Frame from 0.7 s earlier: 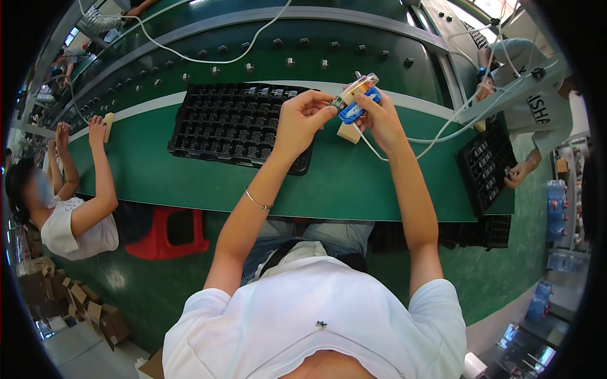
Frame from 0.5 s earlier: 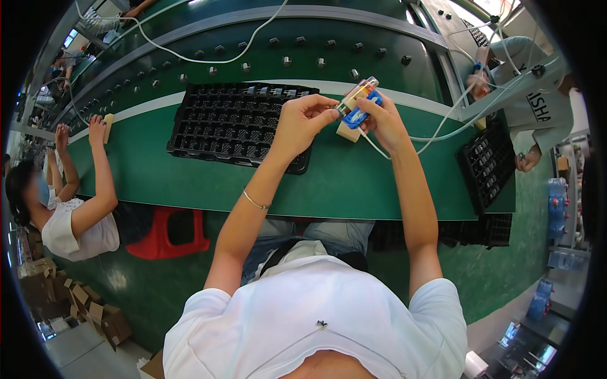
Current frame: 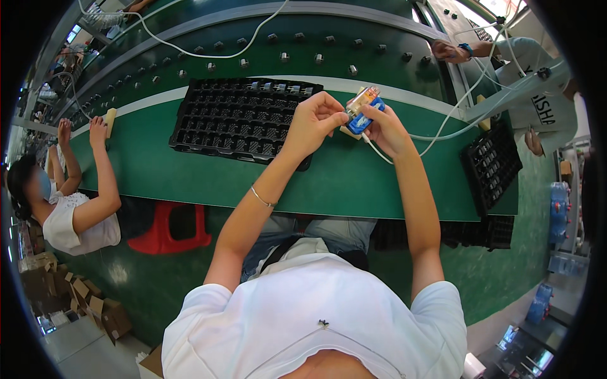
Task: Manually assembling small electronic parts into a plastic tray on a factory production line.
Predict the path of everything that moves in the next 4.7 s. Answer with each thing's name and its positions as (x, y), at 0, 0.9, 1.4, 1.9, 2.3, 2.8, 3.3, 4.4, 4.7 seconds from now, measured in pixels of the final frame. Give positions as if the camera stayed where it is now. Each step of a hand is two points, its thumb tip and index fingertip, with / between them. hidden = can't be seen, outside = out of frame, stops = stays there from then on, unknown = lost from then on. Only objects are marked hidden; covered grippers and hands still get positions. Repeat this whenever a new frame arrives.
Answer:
blue battery-powered tester: (363, 110) (373, 108) (373, 108) (388, 59) (390, 56) (356, 102) (386, 105) (377, 107) (378, 101)
small gray round piece: hidden hidden (300, 73) (314, 93) (321, 96) (334, 114) hidden (308, 88) (311, 90)
left hand: (346, 117)/(340, 113) (297, 86)/(285, 86) (298, 73)/(297, 74) (310, 96)/(311, 86) (318, 102)/(312, 94) (335, 117)/(333, 105) (312, 97)/(302, 90) (313, 93)/(299, 91) (310, 88)/(297, 90)
right hand: (363, 105)/(352, 104) (362, 111)/(376, 100) (361, 112)/(376, 100) (373, 62)/(384, 54) (371, 58)/(374, 58) (353, 98)/(344, 93) (378, 103)/(380, 102) (366, 110)/(381, 101) (366, 104)/(379, 97)

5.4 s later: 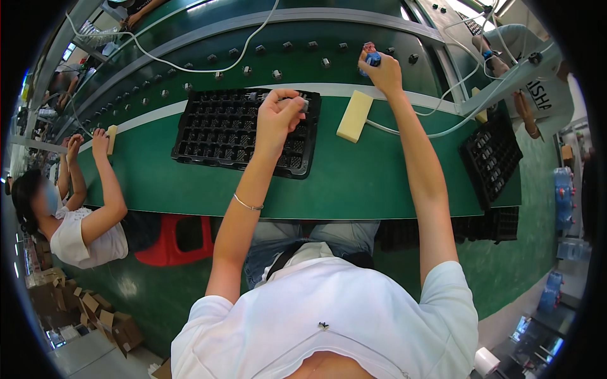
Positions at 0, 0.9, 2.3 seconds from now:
blue battery-powered tester: (371, 57) (375, 108) (372, 105)
small gray round piece: (302, 104) hidden (299, 90)
left hand: (299, 99)/(301, 100) (292, 97)/(272, 98) (289, 86)/(297, 82)
right hand: (359, 64)/(368, 64) (364, 108)/(368, 105) (360, 109)/(373, 98)

